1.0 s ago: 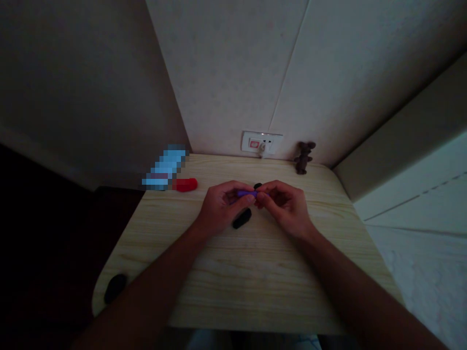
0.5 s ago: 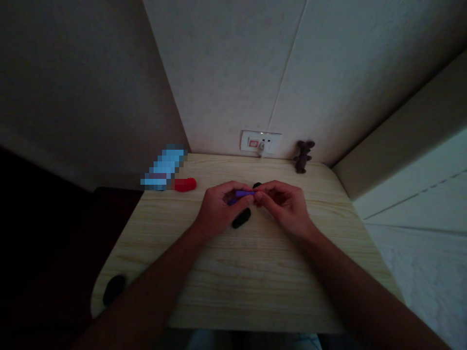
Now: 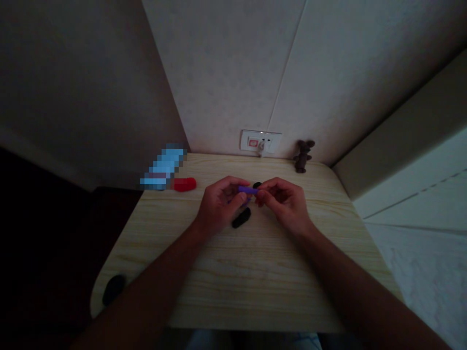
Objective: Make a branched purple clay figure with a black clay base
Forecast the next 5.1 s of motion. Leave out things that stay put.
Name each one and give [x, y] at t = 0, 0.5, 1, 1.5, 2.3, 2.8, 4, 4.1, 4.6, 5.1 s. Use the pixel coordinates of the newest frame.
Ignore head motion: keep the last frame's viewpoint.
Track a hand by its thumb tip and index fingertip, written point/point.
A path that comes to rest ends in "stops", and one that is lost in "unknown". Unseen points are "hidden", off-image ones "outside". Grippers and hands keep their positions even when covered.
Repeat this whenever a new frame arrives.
purple clay stick: [246, 190] [234, 176] [234, 176] [235, 174] [231, 174] [225, 171] [223, 181] [223, 180] [229, 175] [243, 180]
left hand: [250, 195]/[250, 187] [234, 179]/[222, 180] [228, 176]/[232, 180] [239, 195]/[244, 175] [241, 194]/[240, 170] [240, 189]/[233, 168] [241, 191]/[232, 174] [240, 191]/[231, 175] [243, 189]/[237, 173] [244, 186]/[236, 176]
right hand: [253, 193]/[258, 193] [259, 187]/[256, 176] [249, 199]/[242, 192] [248, 199]/[242, 198] [245, 197]/[244, 201] [244, 196]/[244, 192] [246, 203]/[242, 204] [246, 204]/[242, 204] [252, 197]/[250, 198] [253, 190]/[255, 188]

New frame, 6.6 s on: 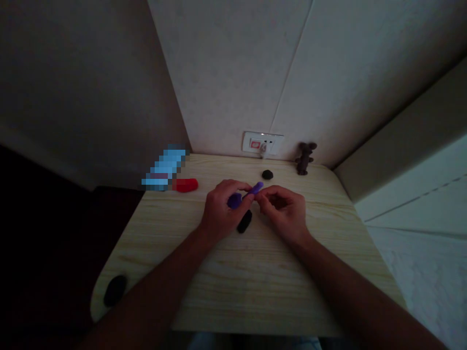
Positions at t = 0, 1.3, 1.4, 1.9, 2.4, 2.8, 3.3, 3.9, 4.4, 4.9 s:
purple clay stick: [255, 191] [253, 192] [253, 191] [252, 191] [251, 191] [253, 193] [252, 195] [213, 174] [229, 182] [230, 182]
left hand: [252, 195]/[254, 192] [249, 190]/[252, 196] [250, 190]/[252, 194] [253, 192]/[253, 186] [252, 192]/[251, 188] [256, 194]/[254, 189] [255, 190]/[253, 191] [210, 164]/[202, 165] [244, 194]/[241, 174] [246, 195]/[241, 173]
right hand: [255, 197]/[256, 199] [253, 193]/[253, 197] [254, 192]/[255, 196] [255, 193]/[253, 195] [249, 199]/[247, 193] [255, 192]/[255, 195] [259, 191]/[255, 197] [236, 206]/[234, 189] [245, 198]/[246, 184] [252, 194]/[246, 195]

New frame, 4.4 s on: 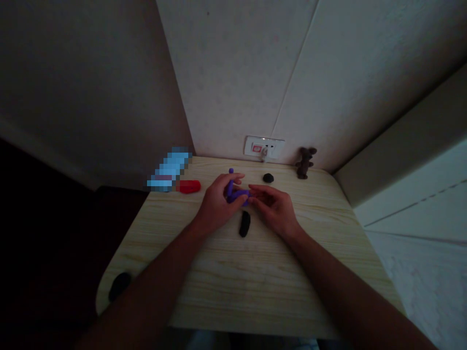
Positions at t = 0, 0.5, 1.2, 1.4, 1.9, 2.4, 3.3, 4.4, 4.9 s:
purple clay stick: [231, 185] [232, 184] [226, 182] [228, 177] [252, 194] [251, 199] [253, 197] [255, 199] [258, 200]
left hand: [246, 196]/[243, 177] [247, 198]/[243, 176] [242, 190]/[235, 173] [236, 180]/[241, 176] [257, 198]/[249, 184] [260, 197]/[256, 195] [255, 190]/[254, 191] [254, 193]/[254, 192] [255, 194]/[254, 194]
right hand: [246, 200]/[247, 187] [253, 197]/[247, 198] [263, 188]/[262, 191] [258, 190]/[260, 188] [256, 193]/[258, 192] [255, 194]/[261, 195] [256, 195]/[253, 196] stops

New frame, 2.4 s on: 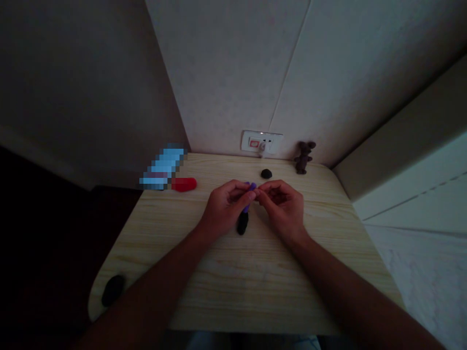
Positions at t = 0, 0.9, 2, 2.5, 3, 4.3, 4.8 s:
left hand: [258, 194]/[254, 192] [252, 187]/[252, 187] [251, 189]/[251, 188] [253, 191]/[252, 190] [251, 186]/[250, 183] [256, 196]/[251, 187] [254, 194]/[248, 186]
right hand: [253, 190]/[259, 191] [254, 191]/[251, 193] [252, 191]/[253, 192] [255, 190]/[252, 192] [253, 194]/[243, 187] [253, 194]/[254, 190] [253, 195]/[254, 186]

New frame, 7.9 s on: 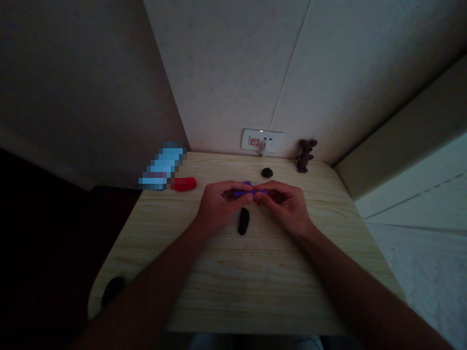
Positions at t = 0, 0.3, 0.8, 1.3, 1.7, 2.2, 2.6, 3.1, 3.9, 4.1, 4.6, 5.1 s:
purple clay stick: [250, 193] [250, 192] [253, 192] [260, 192] [263, 190] [256, 196] [254, 196] [253, 192] [248, 194] [246, 195] [244, 194] [242, 192]
right hand: [254, 197]/[254, 190] [251, 202]/[253, 192] [253, 198]/[254, 190] [255, 196]/[257, 190] [257, 193]/[258, 188] [261, 196]/[259, 193] [260, 198]/[256, 194] [258, 196]/[254, 195] [259, 192]/[259, 207] [257, 193]/[259, 208] [256, 192]/[257, 205] [255, 193]/[256, 202]

